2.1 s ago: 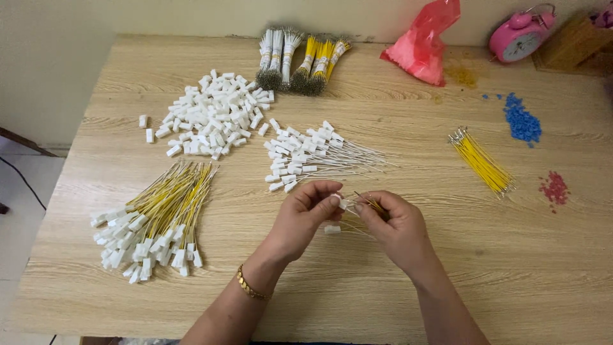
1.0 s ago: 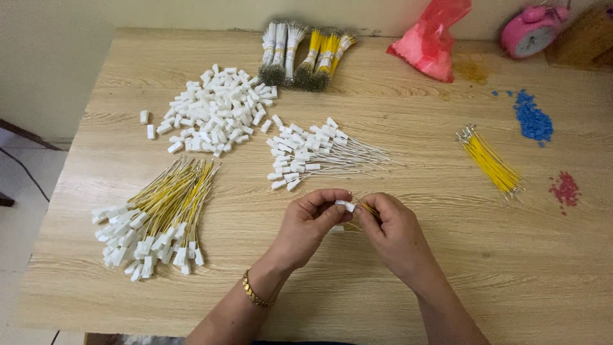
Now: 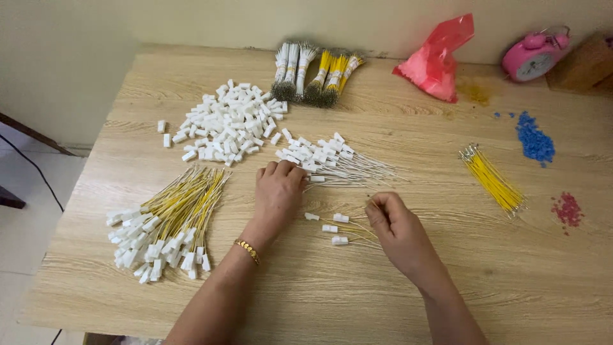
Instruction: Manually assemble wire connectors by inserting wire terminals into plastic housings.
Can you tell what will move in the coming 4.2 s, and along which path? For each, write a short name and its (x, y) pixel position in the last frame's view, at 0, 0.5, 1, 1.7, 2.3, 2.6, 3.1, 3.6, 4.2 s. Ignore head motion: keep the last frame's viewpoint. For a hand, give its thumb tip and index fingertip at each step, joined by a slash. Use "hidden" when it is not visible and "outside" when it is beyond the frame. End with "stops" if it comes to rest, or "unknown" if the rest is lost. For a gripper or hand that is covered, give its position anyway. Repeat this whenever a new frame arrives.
white connector with wire: hidden hidden (342, 199) (349, 215) (350, 216) (345, 209) (350, 227) (343, 232) (343, 232)
small bunch of yellow wires: (374, 203) (381, 208) (376, 210) (376, 218) (370, 213) (370, 211) (372, 203) stops
left hand: (304, 179)/(302, 174) (307, 173)/(306, 167) (334, 196)/(345, 194) (340, 207)/(352, 211) (342, 209)/(353, 213) (335, 202)/(344, 202) (323, 230)/(324, 221) (309, 182)/(309, 176) (324, 187)/(326, 181)
right hand: (369, 208)/(370, 208) (369, 212)/(366, 207) (366, 211)/(368, 206) (363, 220)/(366, 216) (361, 216)/(364, 213) (358, 211)/(362, 211) (357, 224)/(356, 219) (368, 204)/(373, 192) (366, 205)/(363, 198)

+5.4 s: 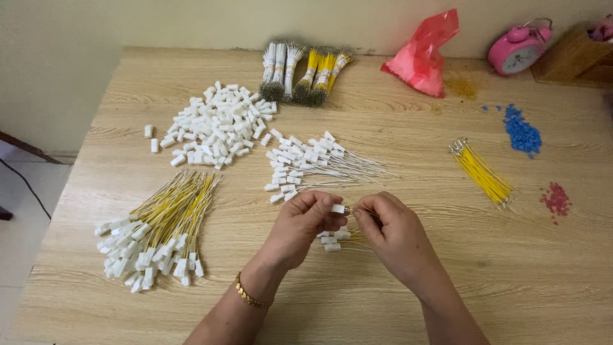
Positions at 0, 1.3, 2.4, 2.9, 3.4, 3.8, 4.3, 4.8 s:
white connector with wire: (337, 208) (335, 221) (335, 221) hidden hidden hidden hidden hidden
white connector with wire: hidden (282, 171) (332, 205) (343, 208) (360, 212) (349, 217) hidden hidden
small bunch of yellow wires: hidden hidden hidden hidden hidden (476, 151) (532, 134) (480, 166)
left hand: (326, 198)/(338, 202) (283, 177)/(280, 167) (325, 208)/(330, 199) (339, 212)/(343, 203) (353, 213)/(358, 206) (341, 225)/(346, 212) (288, 206)/(283, 190) (290, 201)/(287, 194)
right hand: (357, 214)/(358, 210) (357, 207)/(357, 194) (354, 213)/(356, 207) (360, 214)/(363, 209) (377, 205)/(379, 207) (471, 161)/(483, 153) (534, 132)/(535, 135) (465, 166)/(467, 166)

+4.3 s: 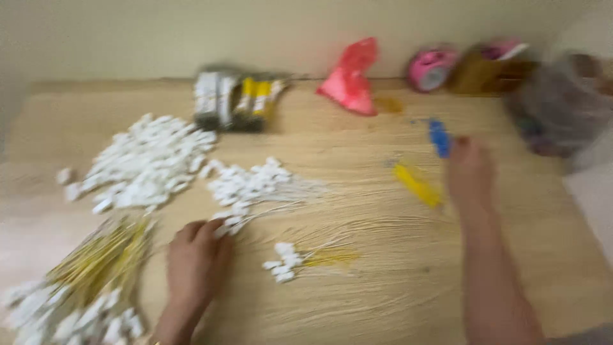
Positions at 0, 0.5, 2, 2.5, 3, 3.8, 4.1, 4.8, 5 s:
white connector with wire: hidden (226, 224) (287, 231) (290, 238) (295, 244) (284, 245) stops
white connector with wire: hidden hidden (236, 229) (236, 229) (236, 229) (236, 229) (238, 228) (242, 218) (269, 227)
small bunch of yellow wires: (455, 144) (410, 182) (324, 236) (316, 240) (317, 242) (400, 200) (399, 186) (343, 208) (333, 225)
left hand: (227, 240)/(220, 223) (229, 234)/(224, 227) (283, 235)/(290, 224) (292, 245)/(299, 235) (296, 249)/(302, 238) (288, 257)/(286, 239) (238, 238)/(231, 230) (244, 226)/(244, 216) (272, 236)/(271, 226)
right hand: (456, 142)/(458, 145) (397, 183)/(399, 182) (313, 240)/(313, 234) (306, 244)/(309, 241) (305, 247)/(308, 248) (381, 203)/(400, 211) (393, 190)/(403, 197) (334, 220)/(327, 217) (315, 234)/(314, 228)

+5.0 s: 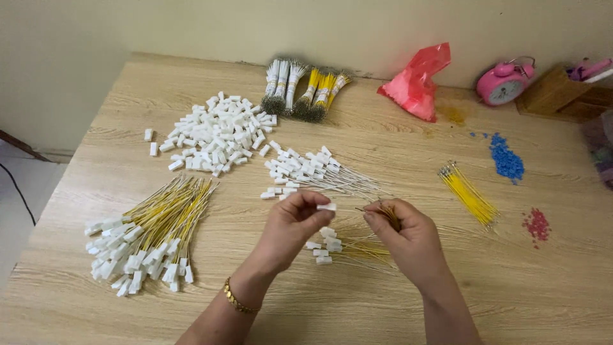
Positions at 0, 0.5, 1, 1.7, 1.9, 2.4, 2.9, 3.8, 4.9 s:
white connector with wire: (327, 206) (338, 214) (340, 219) (335, 228) (340, 209) (339, 201) (328, 227) hidden hidden
white connector with wire: hidden hidden hidden hidden hidden hidden (309, 199) (341, 218) (334, 214)
small bunch of yellow wires: (388, 213) (369, 219) (368, 221) (358, 227) (356, 225) (355, 210) (356, 218) (369, 220) (363, 223)
left hand: (328, 215)/(328, 206) (330, 214)/(335, 207) (332, 217)/(336, 211) (325, 217)/(328, 205) (293, 194)/(291, 185) (291, 194)/(293, 187) (307, 196)/(313, 193) (339, 219)/(342, 219) (333, 215)/(337, 213)
right hand: (370, 219)/(367, 214) (359, 223)/(361, 217) (357, 227)/(359, 224) (355, 232)/(361, 242) (358, 232)/(354, 229) (341, 219)/(357, 221) (349, 224)/(354, 223) (354, 223)/(351, 219) (353, 224)/(351, 233)

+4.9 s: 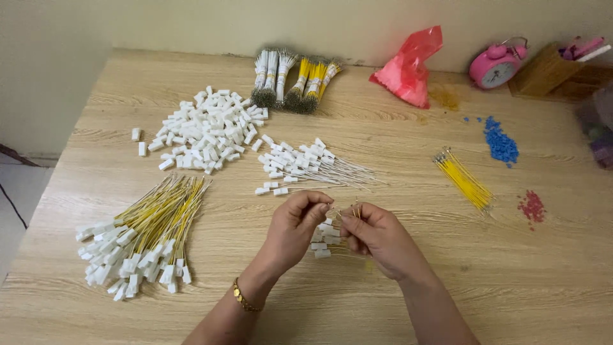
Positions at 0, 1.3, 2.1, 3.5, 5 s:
white connector with wire: (327, 208) (329, 212) (337, 223) (325, 214) hidden
white connector with wire: hidden hidden hidden (280, 189) (330, 212)
small bunch of yellow wires: (357, 216) (371, 225) (366, 228) (362, 206) (365, 215)
left hand: (327, 209)/(330, 206) (326, 218)/(334, 205) (325, 215)/(336, 215) (290, 193)/(288, 184) (326, 215)/(333, 203)
right hand: (347, 217)/(345, 226) (357, 230)/(358, 220) (351, 229)/(352, 221) (356, 209)/(356, 211) (354, 218)/(357, 211)

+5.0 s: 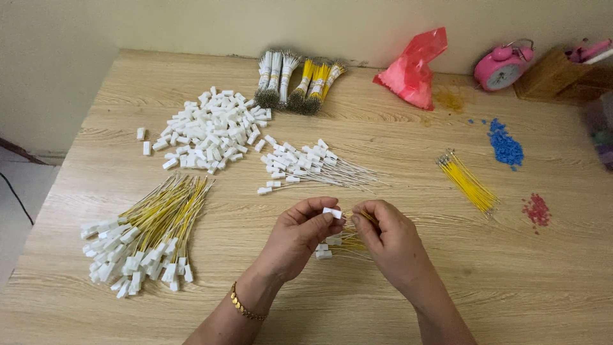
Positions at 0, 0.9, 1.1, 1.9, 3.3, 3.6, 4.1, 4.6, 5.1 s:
white connector with wire: (264, 191) (264, 191) (264, 187) (337, 216) (332, 215) (334, 219) (328, 214) (329, 214) hidden
white connector with wire: (273, 184) (273, 184) (273, 184) (273, 184) (273, 184) (273, 184) (271, 184) (297, 199) (330, 214)
small bunch of yellow wires: (366, 216) (349, 219) (354, 216) (360, 221) (363, 222) (357, 222) (351, 226) (357, 216) (358, 219)
left hand: (327, 216)/(334, 203) (273, 192)/(264, 175) (267, 189)/(260, 182) (336, 216)/(338, 216) (329, 215)/(335, 207) (335, 219)/(341, 211) (274, 189)/(264, 182) (299, 204)/(299, 198) (322, 211)/(329, 206)
right hand: (355, 219)/(358, 212) (346, 221)/(352, 228) (351, 217)/(349, 213) (351, 224)/(350, 222) (353, 226)/(354, 220) (350, 227)/(351, 220) (348, 229)/(351, 230) (351, 220)/(349, 213) (351, 222)/(351, 217)

